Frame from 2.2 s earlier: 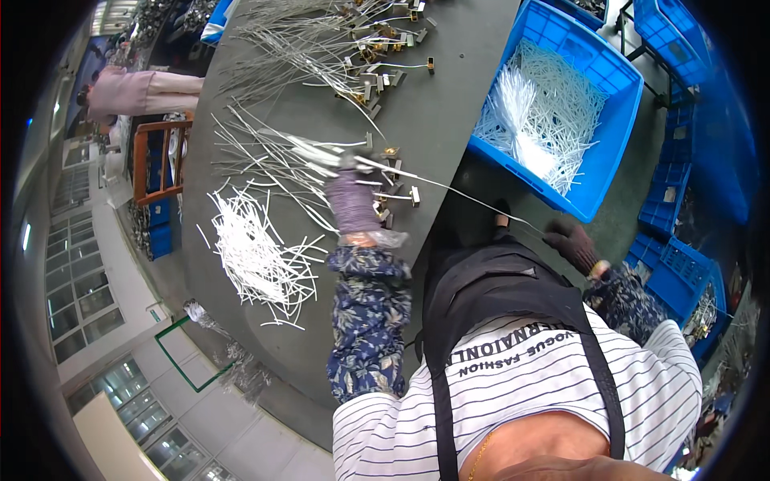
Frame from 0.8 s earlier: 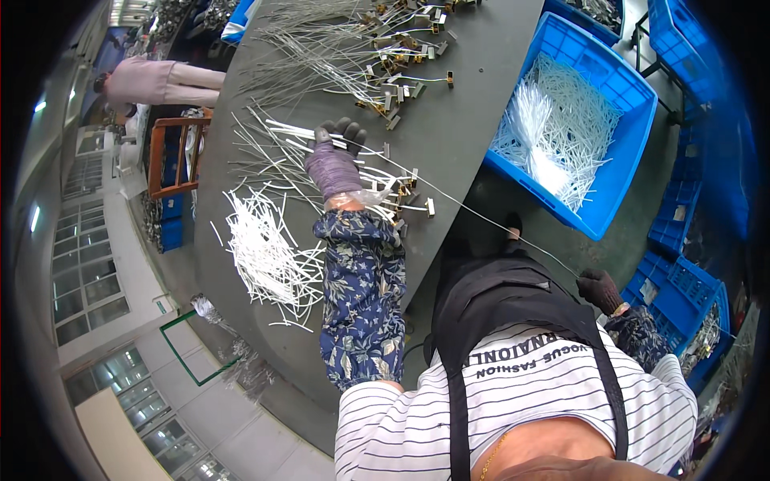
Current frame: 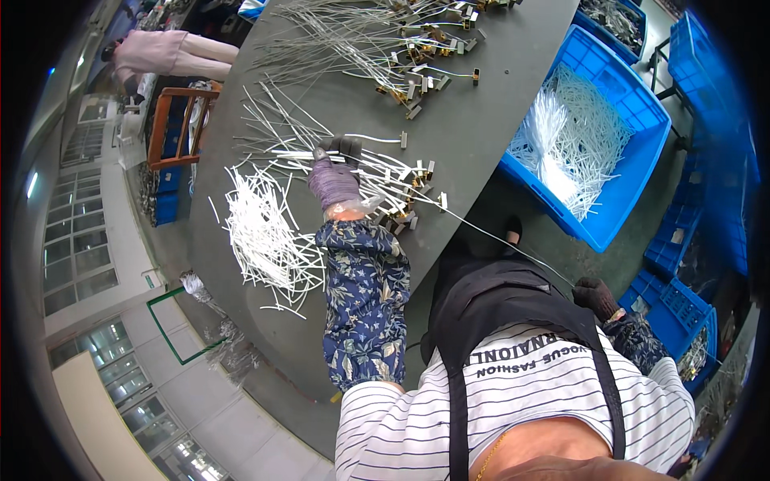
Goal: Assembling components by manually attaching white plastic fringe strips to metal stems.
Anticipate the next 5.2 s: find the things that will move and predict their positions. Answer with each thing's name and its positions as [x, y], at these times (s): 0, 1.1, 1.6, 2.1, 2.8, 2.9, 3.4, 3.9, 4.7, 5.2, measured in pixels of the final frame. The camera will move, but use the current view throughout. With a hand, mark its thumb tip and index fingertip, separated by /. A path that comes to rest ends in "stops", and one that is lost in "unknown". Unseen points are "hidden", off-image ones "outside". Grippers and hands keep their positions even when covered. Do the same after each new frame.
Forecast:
bundle of metal stems with brass ends: [310, 150] [310, 150] [299, 148] [267, 172] [216, 132] [188, 142] [219, 129] [197, 176] [203, 139] [175, 129]
small bunch of white sleeves: [307, 158] [307, 202] [373, 174] hidden hidden hidden hidden hidden hidden hidden
left hand: [311, 150]/[327, 141] [334, 207]/[339, 213] [383, 185]/[386, 184] [306, 192]/[287, 195] [232, 199]/[203, 207] [231, 176]/[181, 184] [225, 110]/[214, 102] [207, 126]/[196, 111] [253, 106]/[259, 101] [220, 116]/[242, 110]
right hand: [577, 290]/[575, 294] [387, 189]/[393, 164] [368, 162]/[367, 142] [362, 185]/[359, 178] [316, 158]/[308, 137] [298, 173]/[290, 149] [315, 179]/[303, 162] [203, 127]/[176, 98] outside outside

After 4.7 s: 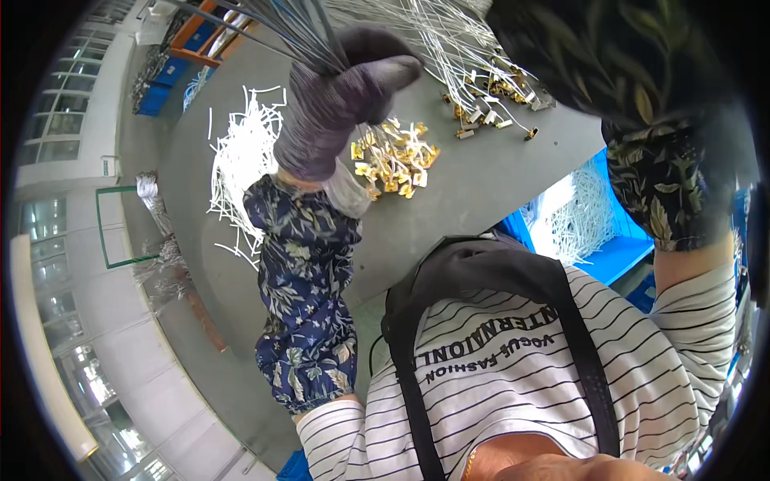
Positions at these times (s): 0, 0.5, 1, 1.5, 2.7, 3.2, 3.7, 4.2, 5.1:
bundle of metal stems with brass ends: [337, 72] [304, 62] [293, 89] [353, 126] [318, 106] [292, 122] [298, 111] [301, 115] [313, 94]
tied bundle of white plastic strips: [553, 216] [553, 216] [553, 216] [553, 216] [590, 74] [560, 50] stops
single white plastic tie strip: hidden hidden hidden hidden hidden hidden [448, 32] [385, 112] [349, 118]
left hand: [379, 66]/[382, 64] [354, 56]/[358, 60] [285, 91]/[327, 100] [289, 79]/[326, 107] [299, 110]/[347, 74] [303, 132]/[344, 117] [315, 128]/[348, 107] [313, 141]/[342, 94] [306, 117]/[350, 98]
right hand: [618, 59]/[599, 8] [685, 102]/[680, 74] [585, 30]/[581, 21] [559, 205]/[560, 209] [590, 85]/[594, 87] [546, 130]/[549, 123] [470, 112]/[464, 102] [495, 116]/[493, 112] [412, 139]/[370, 104]

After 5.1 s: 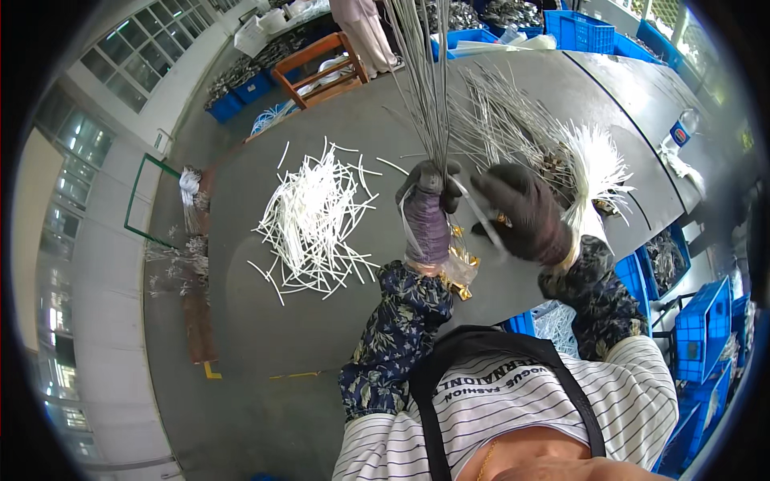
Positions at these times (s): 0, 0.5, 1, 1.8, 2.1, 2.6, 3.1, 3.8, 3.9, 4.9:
bundle of metal stems with brass ends: [439, 156] [474, 150] [461, 159] [459, 157] [458, 152] [463, 150] [478, 148] [465, 145] [467, 146] [472, 159]
single white plastic tie strip: [455, 183] [445, 231] [420, 205] [433, 175] [465, 199] [450, 159] [455, 160] [451, 167] [454, 168] [455, 155]
left hand: [433, 168]/[455, 171] [472, 187]/[477, 174] [445, 164]/[466, 171] [446, 170]/[425, 146] [469, 202]/[457, 191] [450, 168]/[442, 155] [449, 157]/[441, 157] [466, 189]/[458, 178] [470, 190]/[462, 177] [470, 170]/[469, 172]
right hand: [487, 212]/[475, 176] [441, 217]/[428, 196] [456, 146]/[447, 142] [458, 185]/[459, 167] [462, 176]/[462, 167] [482, 163]/[478, 155] [481, 189]/[478, 174] [473, 164]/[469, 156] [473, 163]/[469, 154] [466, 230]/[464, 205]

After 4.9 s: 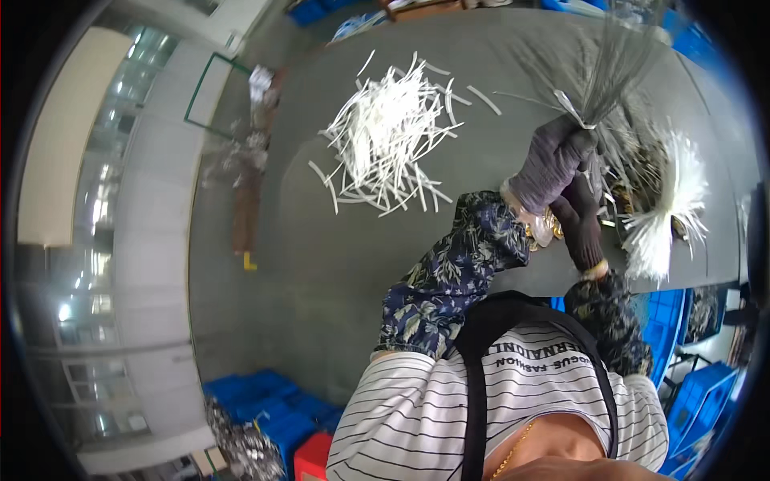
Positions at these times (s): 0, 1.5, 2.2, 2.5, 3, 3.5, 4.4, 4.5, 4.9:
bundle of metal stems with brass ends: [587, 126] [255, 196] stops
single white plastic tie strip: [577, 118] [207, 184] stops
thick handful of white sleeves: hidden [369, 156] [413, 161] [367, 118] [442, 178] [443, 237] [449, 161] [484, 173] [552, 216]
metal stem with brass end: hidden hidden hidden hidden hidden hidden [588, 200] [591, 202] [551, 309]
left hand: [581, 137]/[576, 137] [384, 162]/[385, 169] [431, 155]/[429, 150] [413, 112]/[404, 117] [448, 190]/[455, 192] [451, 242]/[458, 249] [468, 172]/[467, 175] [495, 189]/[493, 198] [564, 224]/[565, 232]
right hand: [556, 193]/[559, 166] [551, 255]/[556, 255] [466, 168]/[441, 175] [462, 165]/[447, 174] [485, 161]/[469, 165] [462, 186]/[455, 188] [570, 284]/[576, 280] [565, 283]/[570, 278] [510, 403]/[511, 405]

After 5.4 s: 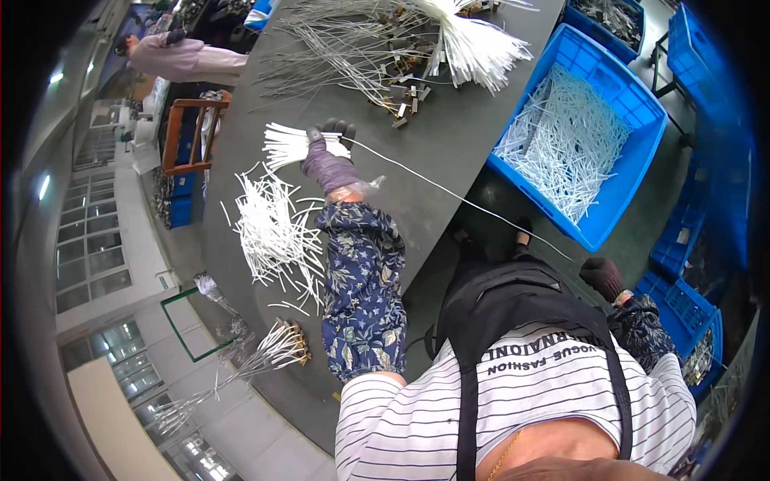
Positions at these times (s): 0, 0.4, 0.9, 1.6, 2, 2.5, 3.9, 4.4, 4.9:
thick handful of white sleeves: [301, 144] [292, 149] [276, 175] [372, 168] [410, 144] [299, 144] [347, 177] [408, 143] [374, 149]
metal stem with brass end: [463, 200] [451, 211] [430, 221] [340, 126] [325, 160] stops
metal stem with brass end: hidden hidden hidden [395, 75] [378, 124] [455, 199] [319, 134] stops
metal stem with brass end: hidden hidden hidden hidden hidden hidden [361, 84] [416, 121] [477, 201]
left hand: [310, 129]/[317, 127] [303, 136]/[310, 137] [289, 162]/[297, 165] [380, 184]/[370, 186] [421, 142]/[434, 144] [307, 131]/[317, 128] [376, 174]/[383, 180] [417, 135]/[429, 136] [391, 136]/[403, 135]
right hand: [583, 274]/[583, 274] [579, 279]/[580, 279] [573, 276]/[574, 276] [455, 95]/[458, 75] [488, 218]/[485, 210] [574, 277]/[578, 285] [404, 126]/[416, 118] [470, 226]/[462, 216] [585, 303]/[587, 299]

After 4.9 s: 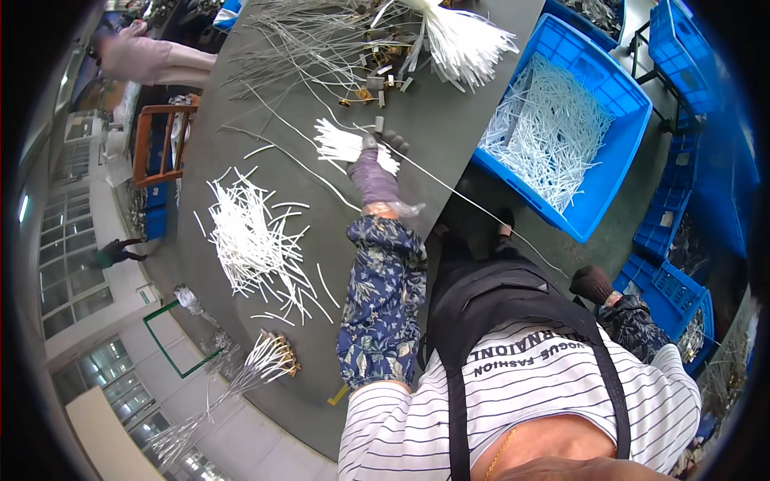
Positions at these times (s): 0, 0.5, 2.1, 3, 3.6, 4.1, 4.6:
thick handful of white sleeves: [351, 147] [327, 143] [287, 174] [327, 179] [334, 173] [315, 145] [337, 142]
metal stem with brass end: [463, 196] [484, 200] [446, 206] [455, 207] [307, 149] stops
metal stem with brass end: hidden hidden hidden hidden [340, 88] [461, 201] [463, 204]
left hand: [370, 132]/[382, 130] [344, 129]/[353, 127] [301, 159]/[311, 157] [357, 178]/[359, 175] [363, 174]/[369, 175] [334, 131]/[344, 130] [362, 152]/[365, 146]
right hand: [576, 292]/[578, 288] [592, 292]/[593, 290] [576, 269]/[578, 269] [559, 255]/[562, 254] [411, 137]/[409, 122] [574, 278]/[577, 288] [557, 264]/[557, 269]

